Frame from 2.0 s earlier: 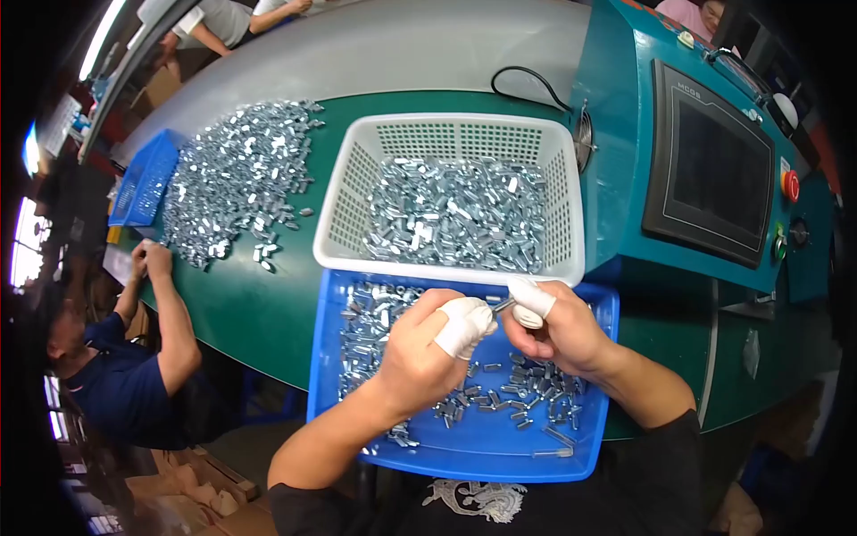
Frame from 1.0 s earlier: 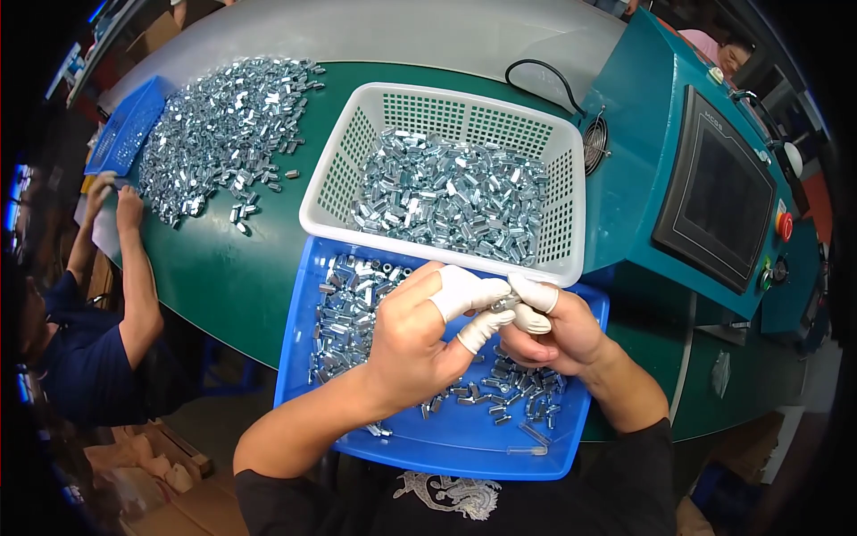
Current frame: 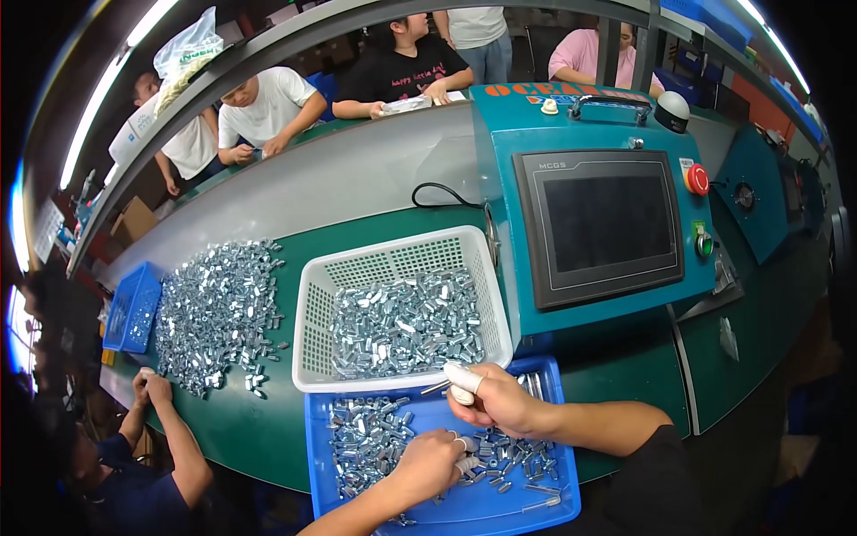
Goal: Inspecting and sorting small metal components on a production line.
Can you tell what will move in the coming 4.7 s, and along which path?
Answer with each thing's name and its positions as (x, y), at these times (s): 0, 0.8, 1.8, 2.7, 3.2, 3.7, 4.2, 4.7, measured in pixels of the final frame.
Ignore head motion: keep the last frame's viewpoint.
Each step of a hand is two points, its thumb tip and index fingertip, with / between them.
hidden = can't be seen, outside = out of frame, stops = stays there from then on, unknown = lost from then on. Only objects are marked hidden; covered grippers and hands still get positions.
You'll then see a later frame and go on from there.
steel pin gauge: (438, 386) (442, 391) (447, 399) (459, 374) (461, 370) (463, 366) (459, 373) (461, 376)
silver hex coupling nut: hidden (419, 397) (438, 406) (423, 389) hidden hidden hidden hidden
left hand: (463, 464)/(463, 452) (410, 402)/(416, 383) (443, 420)/(432, 395) (414, 381)/(399, 361) (437, 400)/(429, 394) (493, 455)/(486, 435) (490, 436)/(484, 427) (456, 408)/(451, 396)
right hand: (452, 366)/(466, 409) (454, 375)/(467, 410) (451, 382)/(468, 422) (475, 356)/(478, 385) (464, 372)/(469, 395) (473, 354)/(474, 378) (473, 360)/(470, 382) (475, 362)/(467, 381)

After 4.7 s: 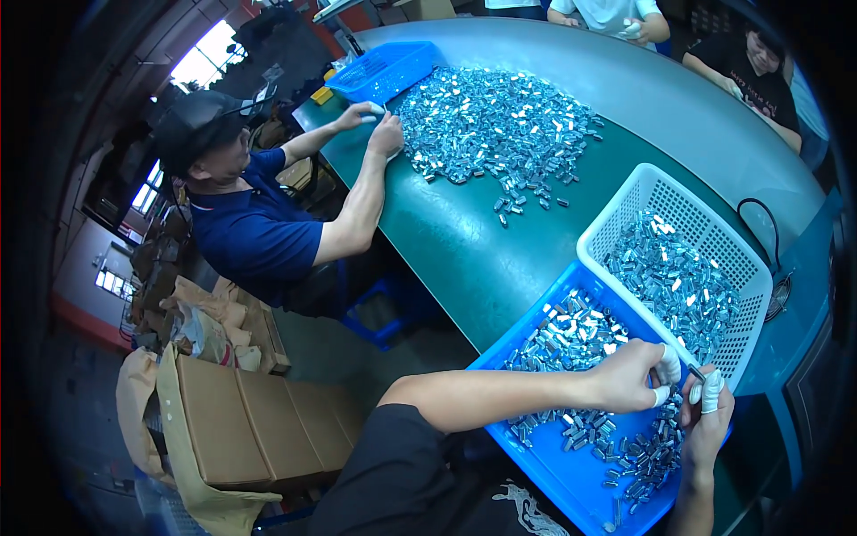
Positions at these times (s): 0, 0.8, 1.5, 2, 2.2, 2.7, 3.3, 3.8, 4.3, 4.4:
steel pin gauge: (698, 374) (695, 376) (688, 383) (687, 382) (689, 383) (687, 385) (685, 387) (683, 392) (706, 362) (707, 360)
silver hex coupling nut: hidden (684, 365) (678, 374) (676, 377) (679, 377) (676, 378) (672, 380) (677, 391) hidden hidden
left hand: (667, 393)/(671, 380) (679, 361)/(688, 354) (670, 382)/(681, 372) (668, 385)/(676, 375) (675, 382)/(685, 370) (665, 396)/(682, 384) (671, 391)/(673, 373) (674, 404)/(685, 380) (651, 378)/(662, 368) (638, 400)/(650, 390)
right hand: (718, 375)/(694, 382) (715, 377)/(695, 377) (707, 384)/(686, 392) (707, 376)/(686, 388) (710, 376)/(688, 387) (704, 379)/(682, 392) (701, 383)/(675, 402) (701, 369)/(678, 412) (729, 358)/(699, 392) (731, 359)/(701, 389)

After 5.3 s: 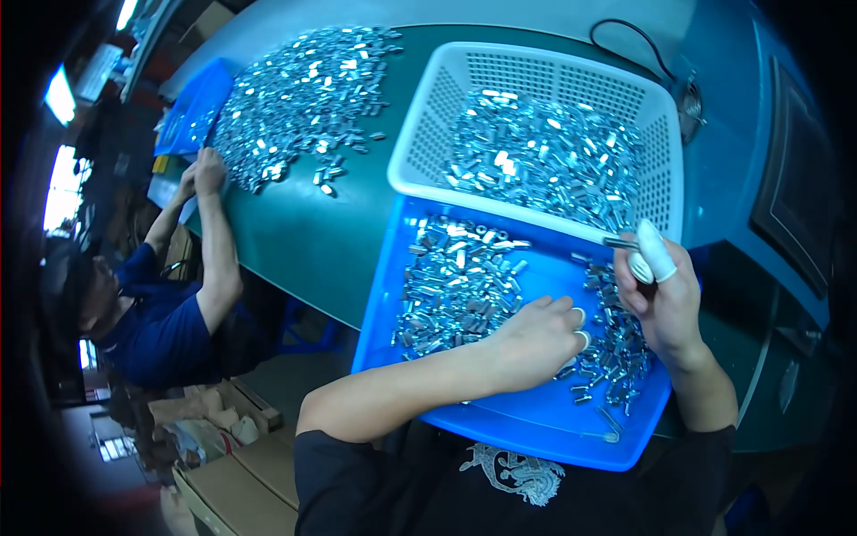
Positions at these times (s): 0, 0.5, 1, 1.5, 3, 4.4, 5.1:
steel pin gauge: (623, 244) (613, 261) (616, 262) (602, 277) (625, 238) (590, 263) (592, 267)
left hand: (553, 360)/(567, 345) (596, 279)/(600, 255) (588, 276)/(590, 257) (589, 293)/(591, 274) (577, 343)/(576, 315) (557, 275)/(565, 241) (567, 287)/(562, 262)
right hand: (649, 229)/(614, 241) (637, 248)/(621, 278) (638, 248)/(618, 271) (616, 256)/(611, 305) (648, 232)/(628, 250) (613, 253)/(600, 293) (615, 251)/(601, 296)

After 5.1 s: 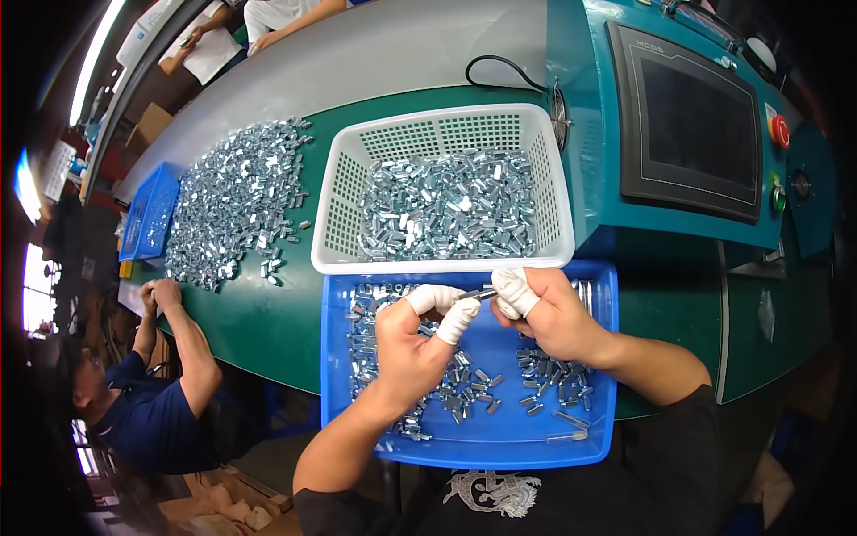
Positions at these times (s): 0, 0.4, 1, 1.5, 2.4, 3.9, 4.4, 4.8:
steel pin gauge: (486, 293) (496, 297) (510, 268) (494, 286) (480, 302) (517, 250) (502, 264) (499, 278)
silver hex coupling nut: hidden hidden hidden hidden (453, 310) (437, 266) hidden hidden
left hand: (473, 317)/(463, 296) (484, 316)/(476, 295) (434, 278)/(423, 262) (488, 385)/(492, 367) (452, 322)/(447, 301) (446, 281)/(434, 257) (498, 352)/(499, 335) (456, 300)/(453, 283)
right hand: (501, 274)/(505, 316) (498, 272)/(502, 319) (528, 242)/(519, 283) (517, 260)/(503, 288) (493, 287)/(501, 319) (534, 230)/(530, 291) (527, 240)/(510, 278) (521, 256)/(510, 289)

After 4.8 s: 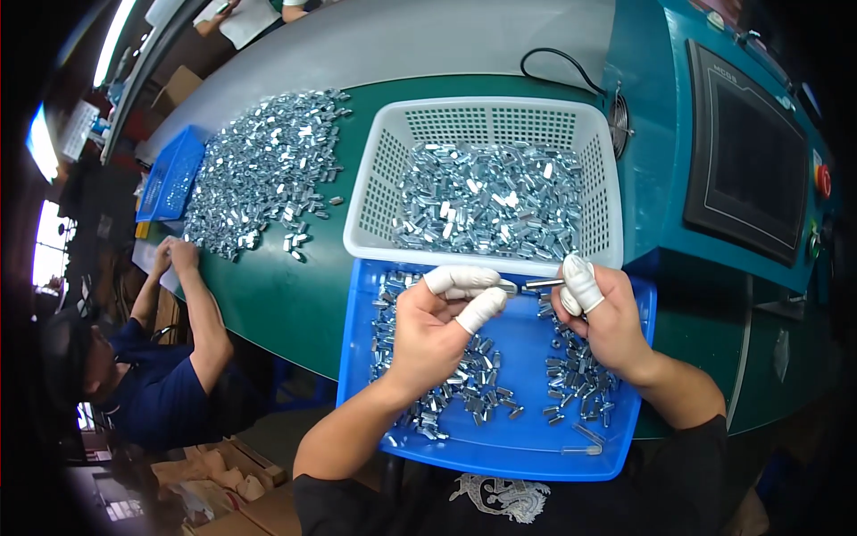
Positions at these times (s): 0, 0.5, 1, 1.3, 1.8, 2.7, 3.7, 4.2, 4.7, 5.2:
steel pin gauge: (545, 283) (543, 306) (548, 290) (546, 312) (561, 260) (554, 272) (541, 303) (552, 313) (554, 282) (553, 277)
silver hex coupling nut: (506, 287) (530, 307) (529, 293) (534, 320) hidden hidden hidden hidden hidden hidden
silver hex coupling nut: hidden hidden hidden hidden hidden hidden (520, 310) (541, 328) (476, 264) hidden
left hand: (498, 301)/(496, 281) (525, 320)/(525, 302) (526, 325)/(513, 286) (528, 329)/(533, 304) (471, 265)/(447, 217) (521, 329)/(529, 304) (529, 327)/(519, 285) (542, 336)/(536, 316) (485, 283)/(474, 246) (439, 383)/(397, 387)
right hand: (571, 263)/(553, 295) (554, 290)/(555, 325) (560, 264)/(556, 318) (548, 279)/(560, 344) (590, 230)/(580, 298) (581, 249)/(559, 292) (558, 280)/(544, 319) (552, 276)/(547, 340) (585, 260)/(554, 291) (580, 266)/(558, 283)

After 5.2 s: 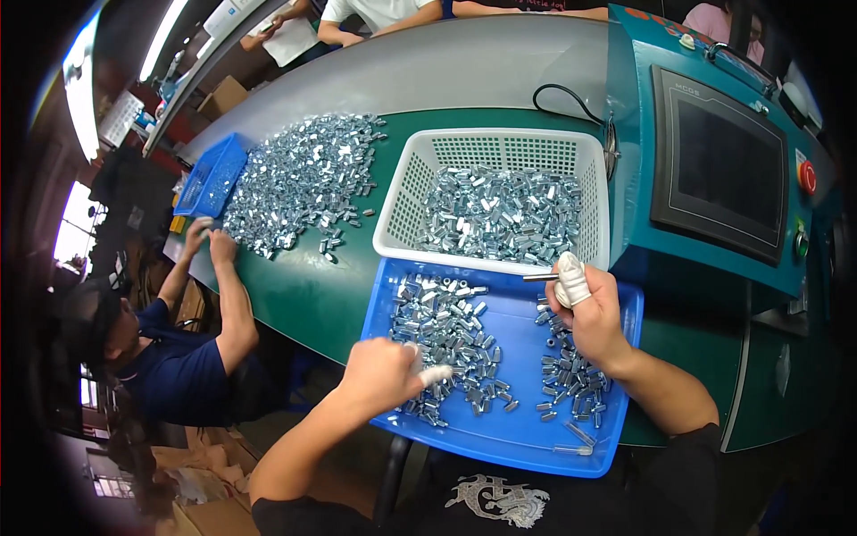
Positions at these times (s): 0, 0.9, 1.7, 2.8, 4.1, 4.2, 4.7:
steel pin gauge: (541, 277) (533, 296) (546, 292) stops
heap of silver coupling nuts: (445, 342) (448, 341) (460, 323) (456, 329) (468, 332) stops
left hand: (442, 375)/(403, 376) (460, 389)/(422, 378) (403, 413)/(384, 404) (480, 418)/(464, 399) (497, 425)/(502, 397) (510, 408)/(509, 395) (544, 417)/(543, 402)
right hand: (563, 267)/(546, 284) (558, 280)/(544, 306) (570, 268)/(547, 298) (567, 269)/(547, 294) (570, 268)/(561, 309) stops

